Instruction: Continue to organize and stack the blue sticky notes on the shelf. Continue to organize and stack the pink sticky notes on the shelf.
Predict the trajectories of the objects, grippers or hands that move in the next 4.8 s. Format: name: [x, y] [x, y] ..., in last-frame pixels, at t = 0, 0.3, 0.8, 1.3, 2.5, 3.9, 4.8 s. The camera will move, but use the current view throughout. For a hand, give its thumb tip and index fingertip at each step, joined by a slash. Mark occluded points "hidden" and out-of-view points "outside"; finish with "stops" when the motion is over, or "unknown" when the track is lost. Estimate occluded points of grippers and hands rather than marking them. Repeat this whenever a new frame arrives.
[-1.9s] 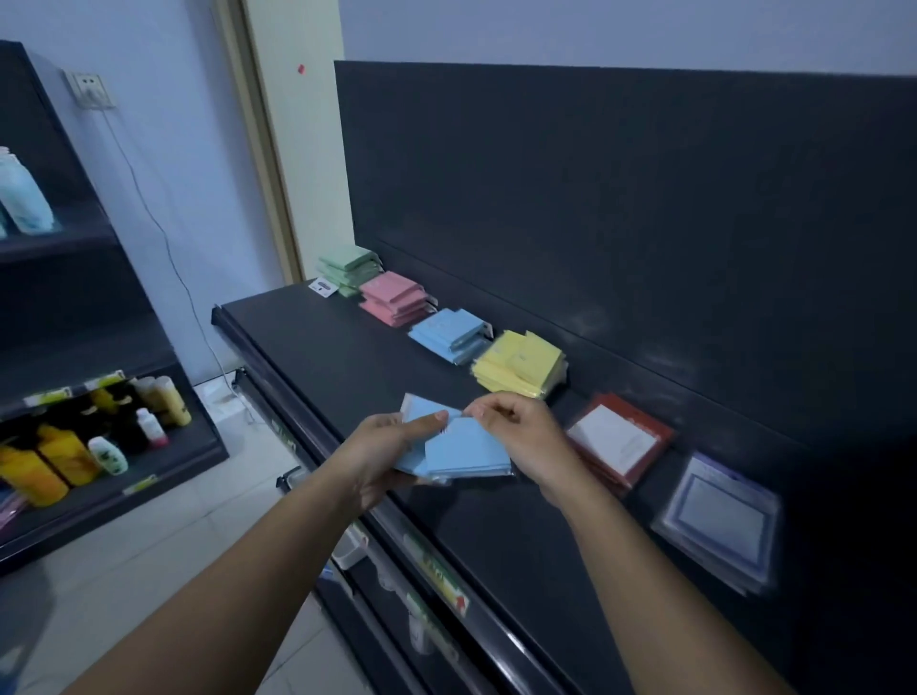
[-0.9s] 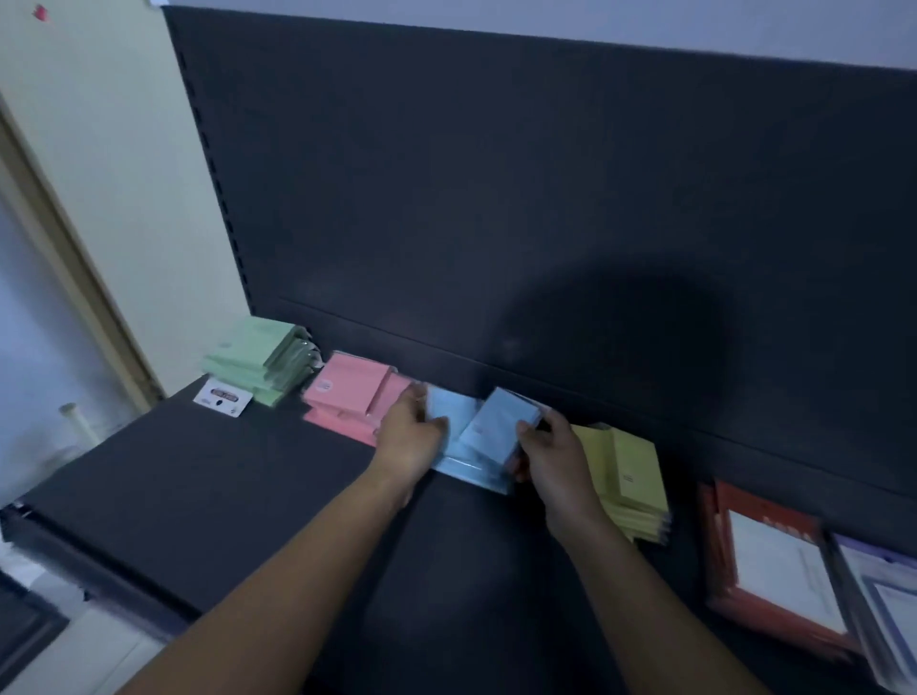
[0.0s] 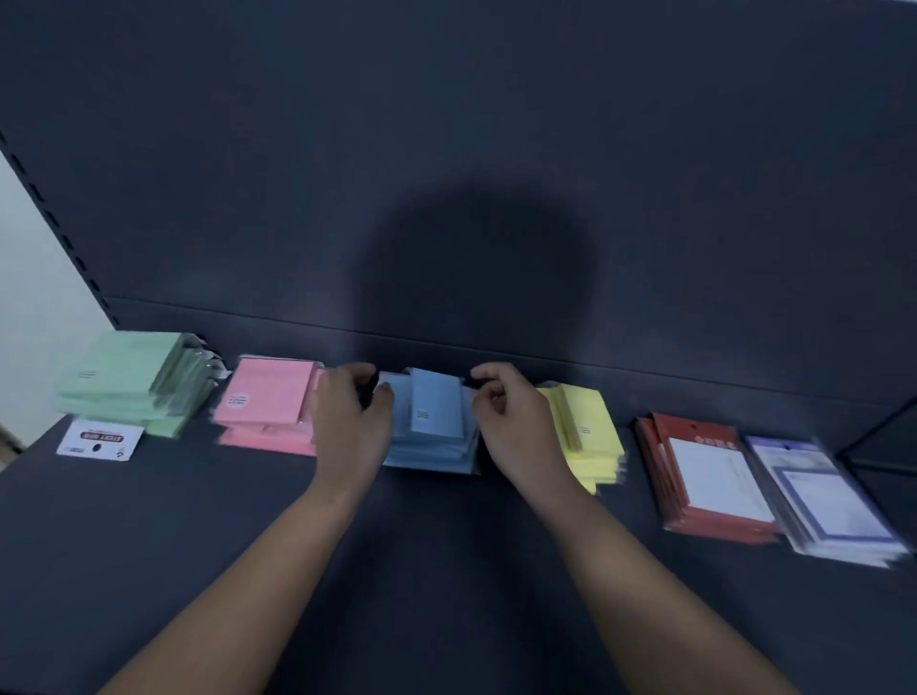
left hand: [381, 383]/[380, 368] [532, 417]/[527, 390] outside outside outside outside outside
right hand: [476, 388]/[467, 368] [580, 434]/[568, 403] outside outside outside outside outside

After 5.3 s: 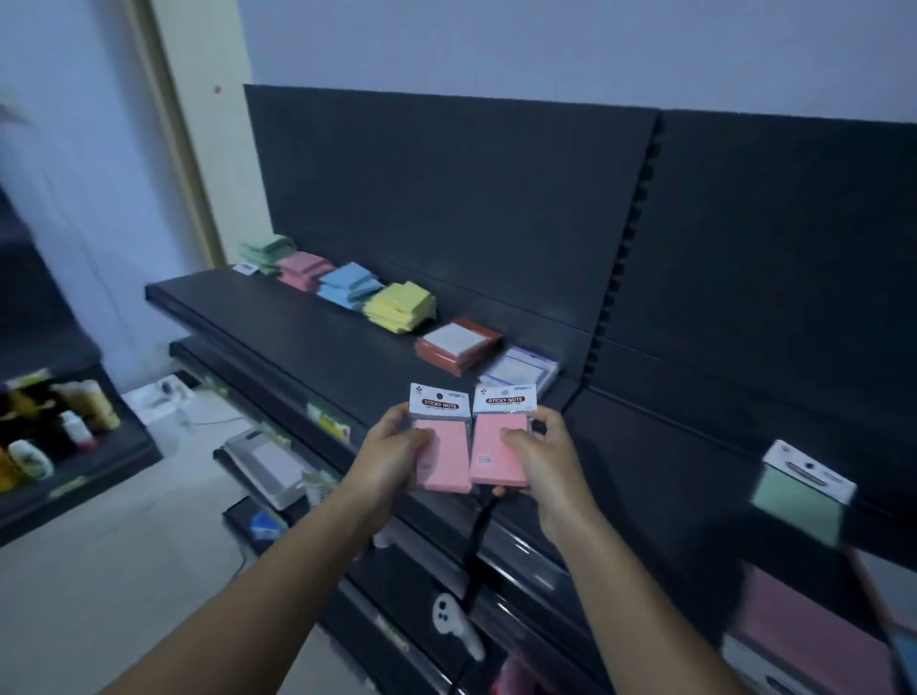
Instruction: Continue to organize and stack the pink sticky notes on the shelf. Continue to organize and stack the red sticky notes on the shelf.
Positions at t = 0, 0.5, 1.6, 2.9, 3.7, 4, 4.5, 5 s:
small pink sticky note pack: [441, 447] [261, 379] [273, 247] [265, 237] hidden hidden hidden hidden
small pink sticky note pack: [500, 443] [322, 367] [302, 256] stops
red and white sticky note pack: [888, 588] [888, 588] [888, 588] [888, 588] [888, 588] [888, 588] [888, 588] outside
left hand: [428, 433]/[436, 408] [247, 381]/[268, 350] [274, 247]/[277, 239] [312, 246]/[321, 233] [515, 458]/[543, 445] [609, 528]/[634, 512] [801, 569]/[818, 546] [914, 638]/[887, 570]
right hand: [504, 434]/[512, 412] [324, 371]/[330, 342] [303, 261]/[312, 241] [319, 251]/[326, 243] [512, 523]/[559, 515] [615, 592]/[672, 591] [852, 675]/outside outside

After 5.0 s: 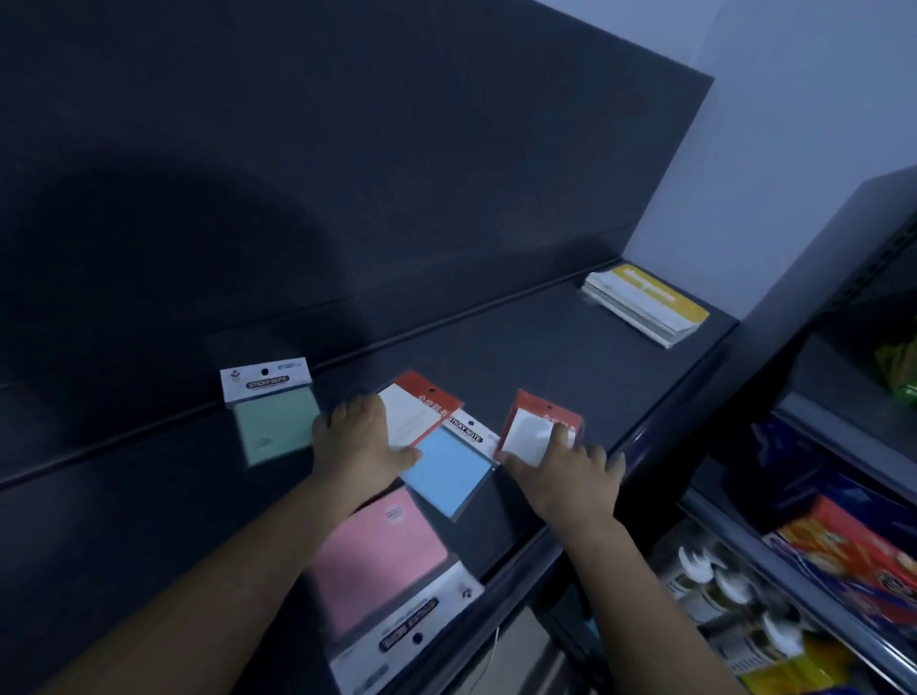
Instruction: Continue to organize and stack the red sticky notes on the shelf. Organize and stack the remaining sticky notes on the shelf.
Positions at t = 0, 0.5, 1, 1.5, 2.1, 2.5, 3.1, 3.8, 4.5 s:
red and white sticky note pack: [413, 410] [413, 389] [308, 393] hidden hidden hidden hidden hidden hidden
red and white sticky note pack: [537, 433] [506, 404] [407, 388] outside hidden hidden hidden hidden hidden
left hand: [417, 446]/[377, 408] [425, 417]/[371, 372] [284, 380]/[288, 384] unknown
right hand: [503, 445]/[562, 423] [493, 412]/[528, 355] [417, 368]/[413, 371] outside unknown

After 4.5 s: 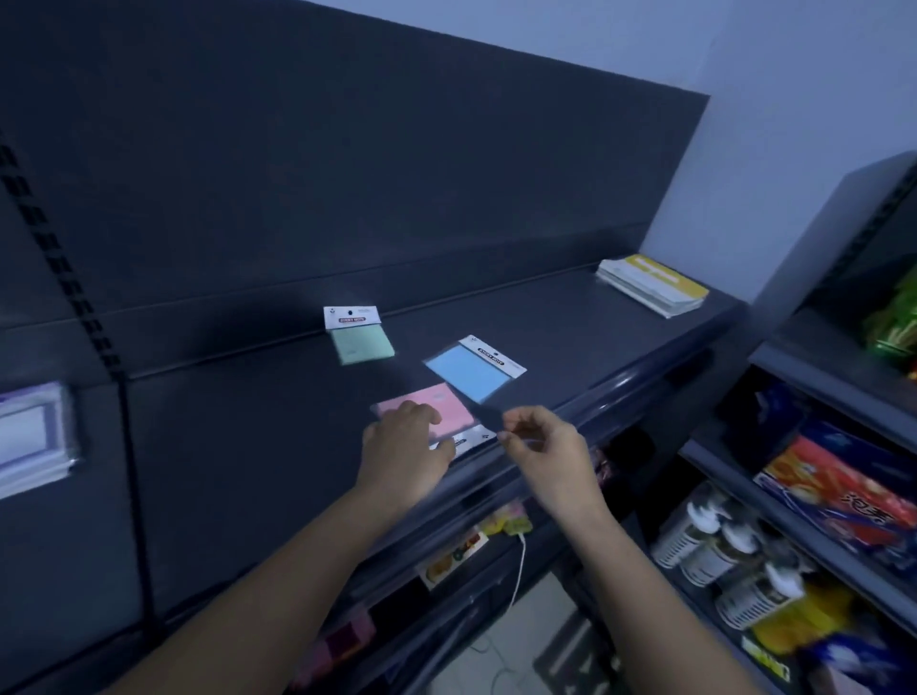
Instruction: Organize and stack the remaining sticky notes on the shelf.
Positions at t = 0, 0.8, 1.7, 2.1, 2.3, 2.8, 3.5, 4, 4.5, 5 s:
large pink sticky note pack: [434, 411] [435, 395] [458, 392] [452, 396] [452, 396] [452, 396] [464, 399] [483, 347] [367, 369] [315, 369]
large blue sticky note pack: [471, 371] [471, 360] [483, 325] [485, 305] [444, 317] [401, 336] [434, 362] [454, 344] [360, 336] [297, 345]
green sticky note pack: [360, 341] [360, 341] [360, 341] [360, 341] [360, 341] [360, 341] [360, 341] [360, 341] [345, 308] [386, 323]
left hand: [447, 426]/[439, 406] [438, 398]/[417, 357] [477, 346]/[426, 335] [428, 328]/[409, 351] [400, 296]/[417, 318] [379, 315]/[376, 327] [422, 339]/[420, 329] [442, 335]/[426, 324] [349, 322]/[351, 324] [278, 341]/[281, 339]
right hand: [500, 432]/[499, 420] [470, 388]/[479, 368] [489, 345]/[501, 318] [494, 302]/[500, 290] [458, 297]/[458, 294] [420, 312]/[421, 309] [469, 378]/[485, 362] [473, 300]/[461, 308] [383, 319]/[380, 319] [400, 301]/[395, 295]

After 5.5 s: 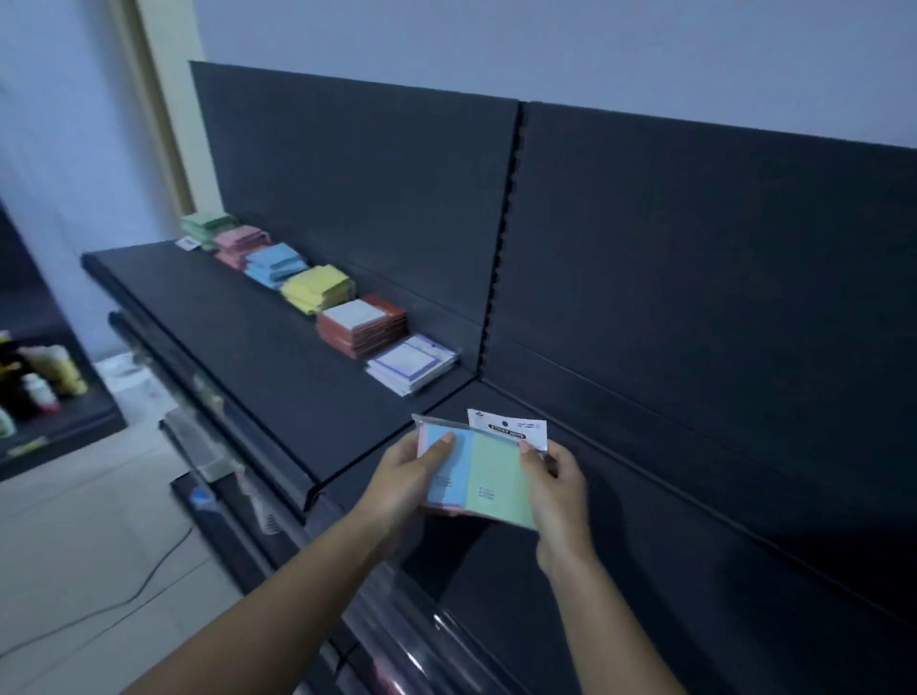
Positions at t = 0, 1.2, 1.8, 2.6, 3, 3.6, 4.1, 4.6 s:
large pink sticky note pack: [424, 451] [39, 343] [138, 252] [237, 233] stops
large blue sticky note pack: [450, 467] [55, 351] [177, 280] [195, 278] [194, 267] [247, 237] [271, 255] [272, 256]
green sticky note pack: [502, 479] [126, 367] [199, 288] [198, 265] [190, 261] [204, 284] [211, 283] [169, 247]
left hand: [454, 434]/[464, 441] [49, 335]/[77, 342] [120, 247]/[130, 245] [228, 229]/[227, 227] [192, 233]/[181, 236] [242, 224]/[236, 229] [257, 245]/[257, 241] [178, 245]/[186, 256]
right hand: [524, 443]/[524, 441] [149, 337]/[148, 358] [216, 273]/[217, 291] [223, 259]/[224, 265] [217, 256]/[217, 263] [239, 281]/[234, 293] [236, 290]/[238, 289] [188, 252]/[193, 250]

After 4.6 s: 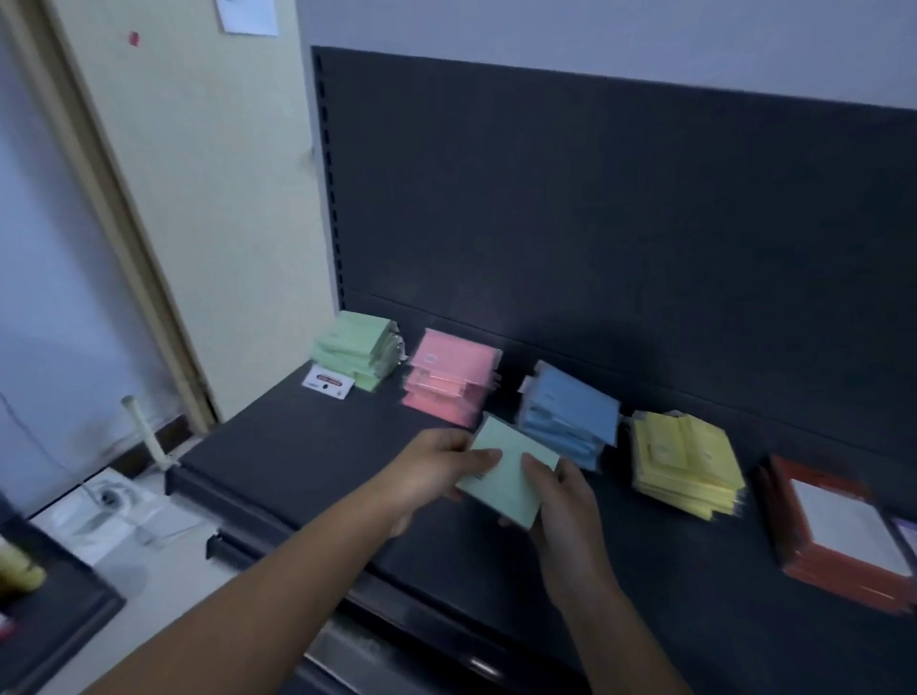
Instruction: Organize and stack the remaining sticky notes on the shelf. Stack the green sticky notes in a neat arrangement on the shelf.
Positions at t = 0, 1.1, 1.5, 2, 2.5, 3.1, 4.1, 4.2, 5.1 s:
green sticky note pack: [509, 470] [322, 315] [335, 316] [315, 303] [315, 307] [280, 316] [239, 398] stops
green sticky note pack: [355, 334] [355, 334] [355, 334] [355, 334] [355, 334] [355, 334] [352, 333] [350, 329] [355, 459]
left hand: [499, 451]/[500, 462] [324, 328]/[329, 308] [341, 313]/[324, 310] [307, 300]/[309, 315] [324, 315]/[328, 328] [308, 319]/[314, 305] [324, 342]/[330, 325] [320, 333]/[326, 320] [343, 430]/[351, 400]
right hand: [519, 460]/[516, 451] [356, 345]/[364, 320] [336, 363]/[338, 326] [353, 341]/[357, 316] [355, 341]/[357, 333] [338, 339]/[350, 311] [345, 346]/[363, 330] [348, 336]/[354, 323] [366, 439]/[379, 418]

